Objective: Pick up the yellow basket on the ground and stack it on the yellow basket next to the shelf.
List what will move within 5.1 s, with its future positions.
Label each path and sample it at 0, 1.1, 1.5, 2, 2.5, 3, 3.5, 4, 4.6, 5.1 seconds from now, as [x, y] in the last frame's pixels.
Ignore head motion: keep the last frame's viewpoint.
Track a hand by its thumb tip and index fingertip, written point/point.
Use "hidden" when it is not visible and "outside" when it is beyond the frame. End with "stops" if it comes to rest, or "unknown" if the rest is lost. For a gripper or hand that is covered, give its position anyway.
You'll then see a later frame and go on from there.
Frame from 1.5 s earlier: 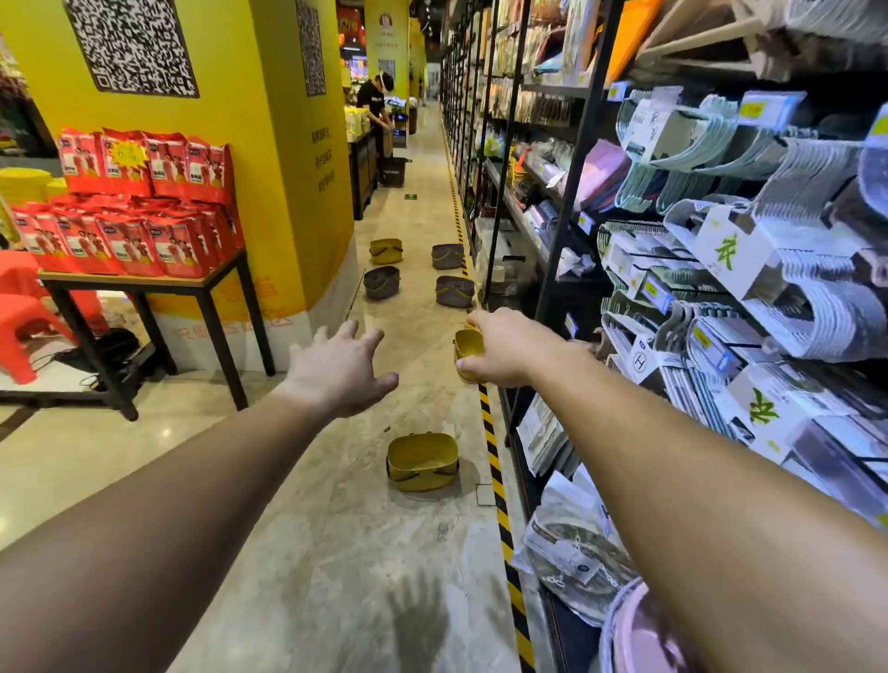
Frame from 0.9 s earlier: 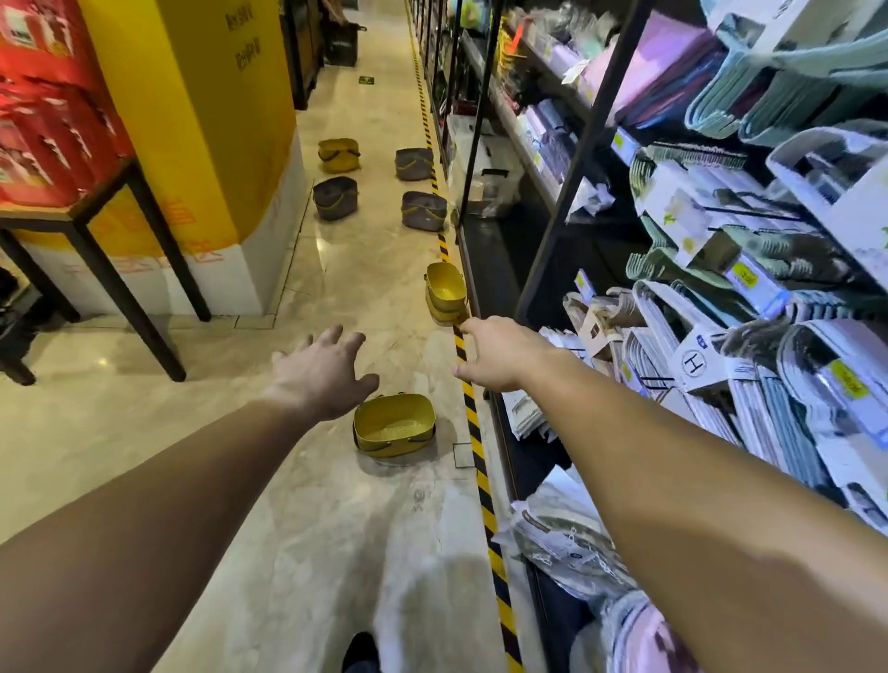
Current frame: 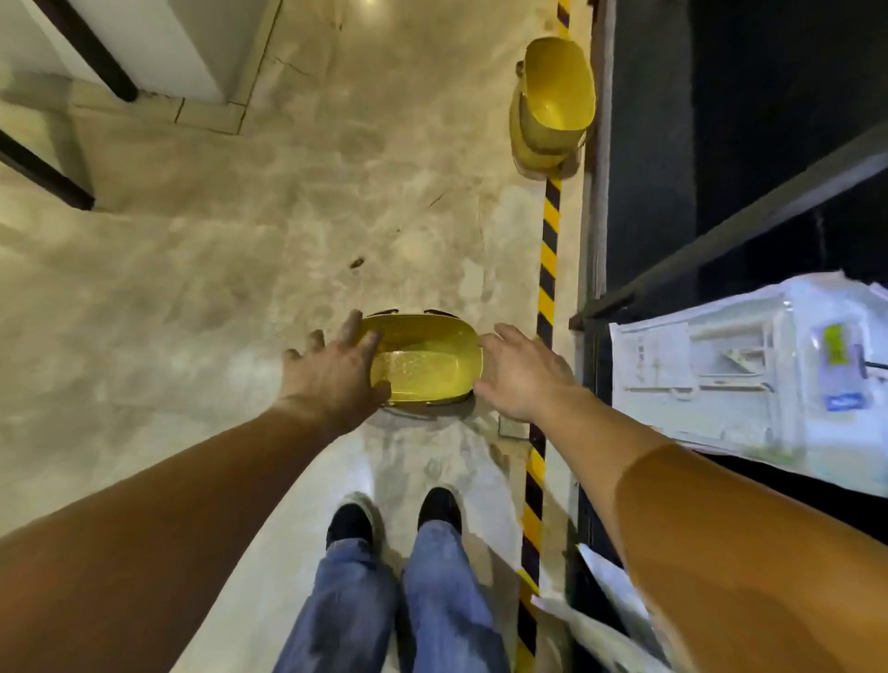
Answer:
yellow perforated basket: [423, 359] [411, 302] hidden hidden hidden hidden outside outside [572, 59] [579, 7]
left hand: [390, 379]/[376, 324] [384, 341]/[368, 277] unknown
right hand: [475, 376]/[480, 334] [476, 355]/[470, 285] unknown

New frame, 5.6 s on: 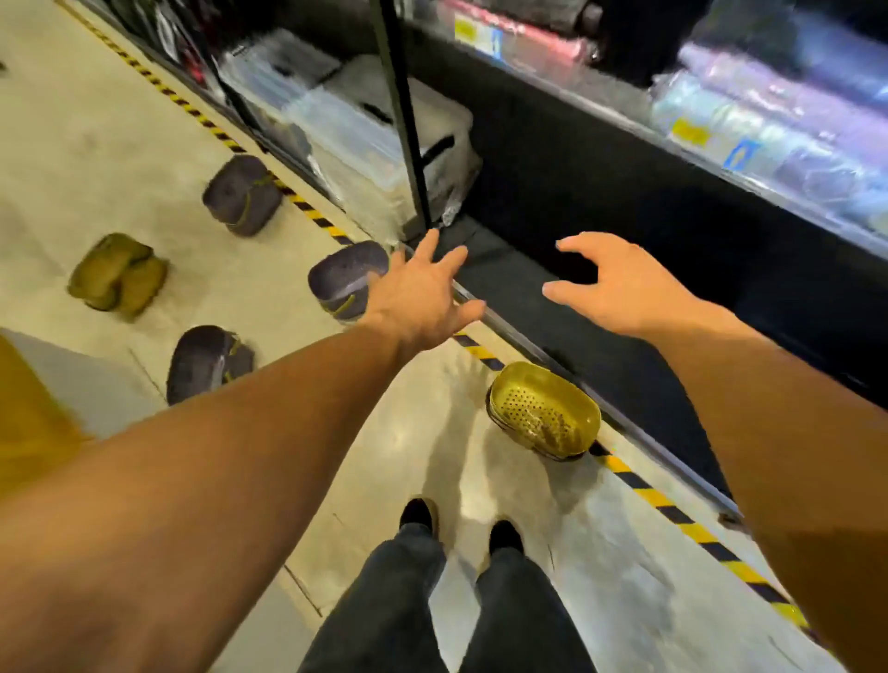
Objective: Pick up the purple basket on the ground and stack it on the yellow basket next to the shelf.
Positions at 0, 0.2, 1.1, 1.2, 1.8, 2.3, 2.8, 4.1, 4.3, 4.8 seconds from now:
purple perforated basket: [208, 361] [208, 361] [208, 361] [208, 361] [208, 361] [208, 361] [199, 370] outside outside outside
left hand: [475, 299]/[455, 240] [373, 204]/[327, 132] outside outside outside [151, 343]/[115, 359] [213, 382]/[184, 392] outside outside outside
right hand: [541, 278]/[552, 232] [452, 161]/[454, 98] outside outside outside [144, 310]/[119, 303] [217, 349]/[190, 346] outside outside outside

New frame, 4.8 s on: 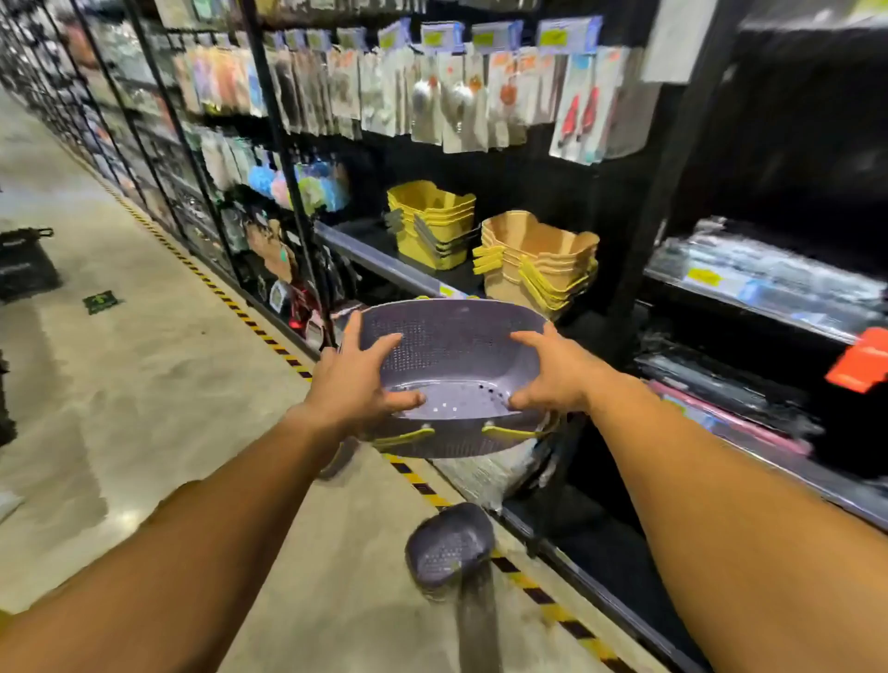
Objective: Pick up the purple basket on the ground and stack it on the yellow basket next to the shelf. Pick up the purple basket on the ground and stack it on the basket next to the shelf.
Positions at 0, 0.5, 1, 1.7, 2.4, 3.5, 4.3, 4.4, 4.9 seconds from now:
purple perforated basket: [447, 377] outside outside outside outside outside stops
left hand: [438, 402]/[414, 338] outside/[866, 509] outside outside outside [604, 578]/[550, 503] [493, 499]/[464, 470] [486, 502]/[458, 475] [464, 553]/[441, 534]
right hand: [521, 414]/[527, 337] outside outside outside outside [715, 580]/[669, 474] [532, 483]/[516, 452] [520, 483]/[506, 455] [486, 534]/[477, 511]

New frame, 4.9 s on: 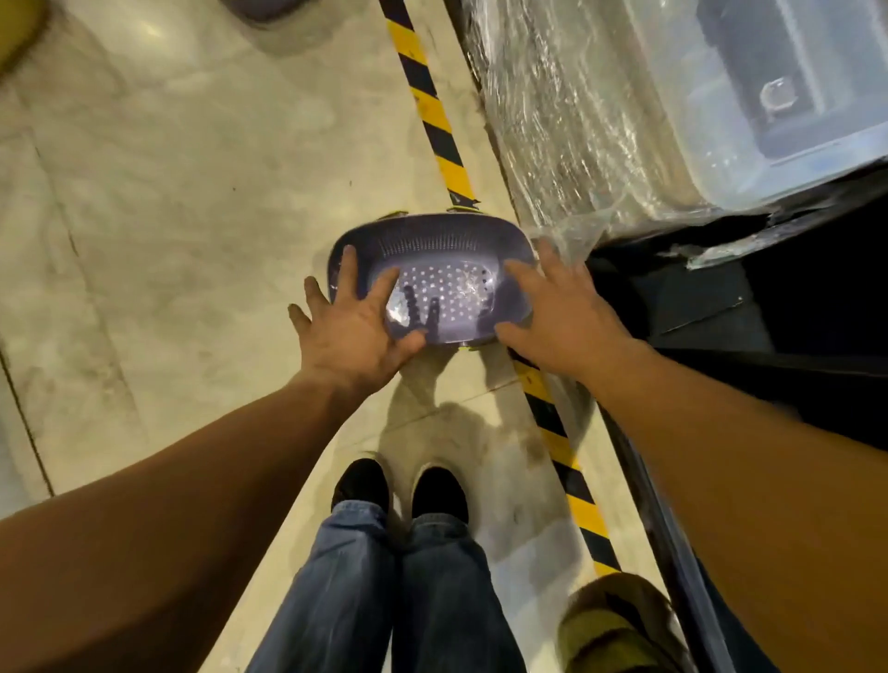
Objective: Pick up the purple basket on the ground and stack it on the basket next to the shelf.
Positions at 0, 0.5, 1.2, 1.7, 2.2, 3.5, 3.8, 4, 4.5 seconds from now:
purple perforated basket: [433, 278] [434, 278] hidden hidden hidden outside outside outside outside
right hand: [497, 320]/[507, 252] [478, 329]/[477, 264] unknown

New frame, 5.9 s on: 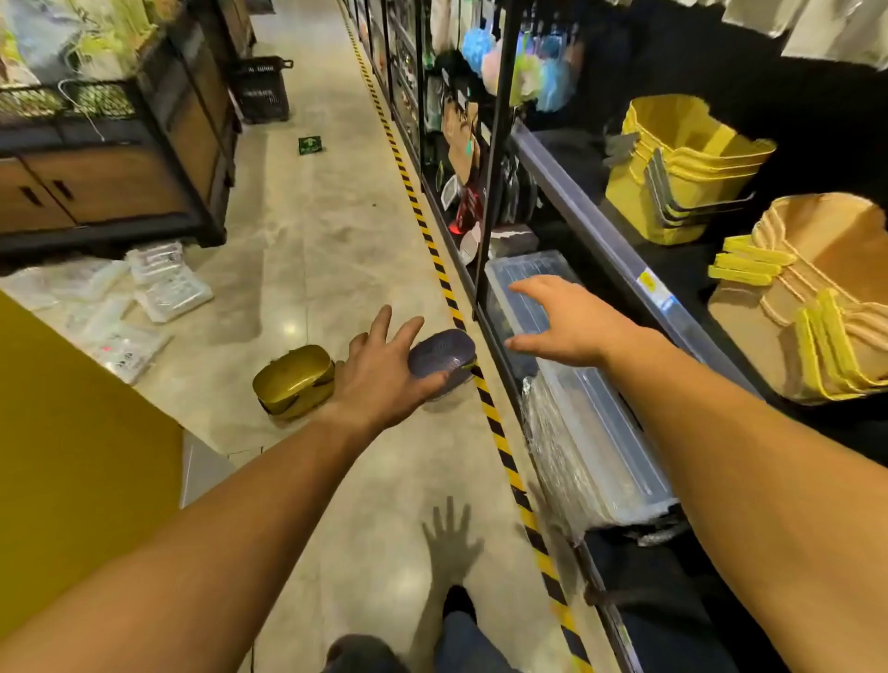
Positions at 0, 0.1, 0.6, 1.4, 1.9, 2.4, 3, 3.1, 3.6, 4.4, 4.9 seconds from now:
purple perforated basket: [444, 358] [444, 358] [444, 358] [444, 358] [435, 361] [433, 327] [434, 239] [440, 241] [536, 290] hidden outside
left hand: [453, 366]/[418, 313] [451, 346]/[421, 300] [447, 316]/[432, 289] [448, 367]/[432, 352] [443, 370]/[424, 359] [429, 331]/[414, 319] [409, 219]/[392, 196] [410, 209]/[390, 182] [514, 279]/[505, 218] unknown
right hand: [501, 341]/[506, 281] [493, 319]/[496, 269] [463, 282]/[463, 259] [459, 354]/[456, 337] [458, 363]/[451, 343] [455, 329]/[453, 306] [462, 241]/[477, 205] [469, 234]/[488, 194] [583, 324]/[654, 251] unknown

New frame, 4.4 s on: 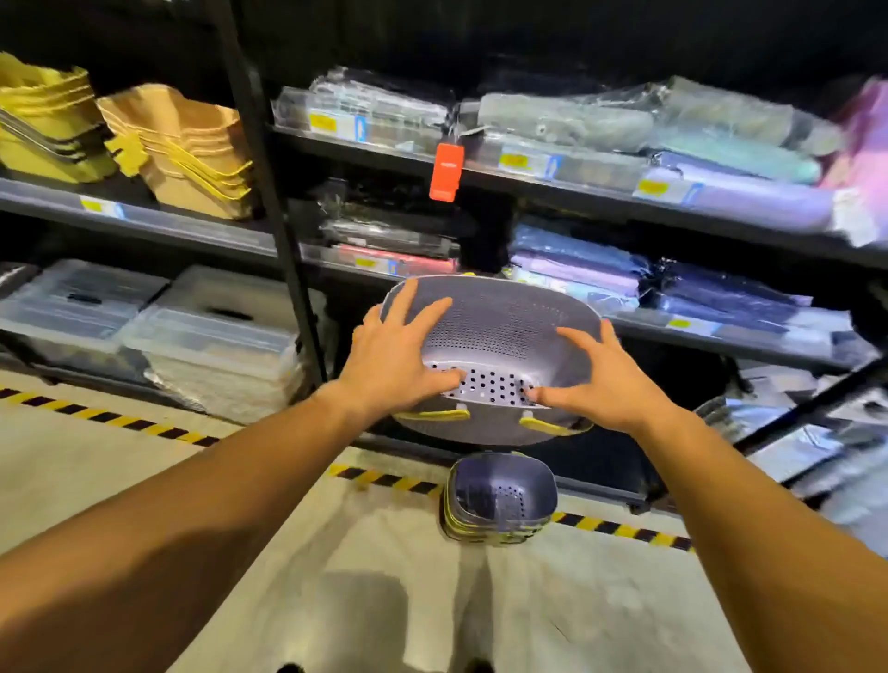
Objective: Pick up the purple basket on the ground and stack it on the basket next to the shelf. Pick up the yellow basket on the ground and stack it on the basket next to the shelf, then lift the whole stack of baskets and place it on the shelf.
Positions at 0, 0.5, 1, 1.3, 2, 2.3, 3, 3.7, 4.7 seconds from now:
purple perforated basket: [488, 357] [574, 434] [517, 461] [511, 473] [511, 480] [512, 484] [512, 484] hidden hidden
left hand: [470, 382]/[454, 309] [562, 451]/[536, 405] [501, 474]/[490, 443] [496, 492]/[488, 460] [498, 507]/[490, 471] [500, 498]/[492, 458] [312, 404]/[266, 354] outside outside
right hand: [536, 404]/[558, 334] [615, 474]/[621, 413] [544, 492]/[551, 452] [538, 507]/[541, 470] [531, 509]/[541, 475] [536, 494]/[544, 463] [370, 393]/[359, 335] outside outside

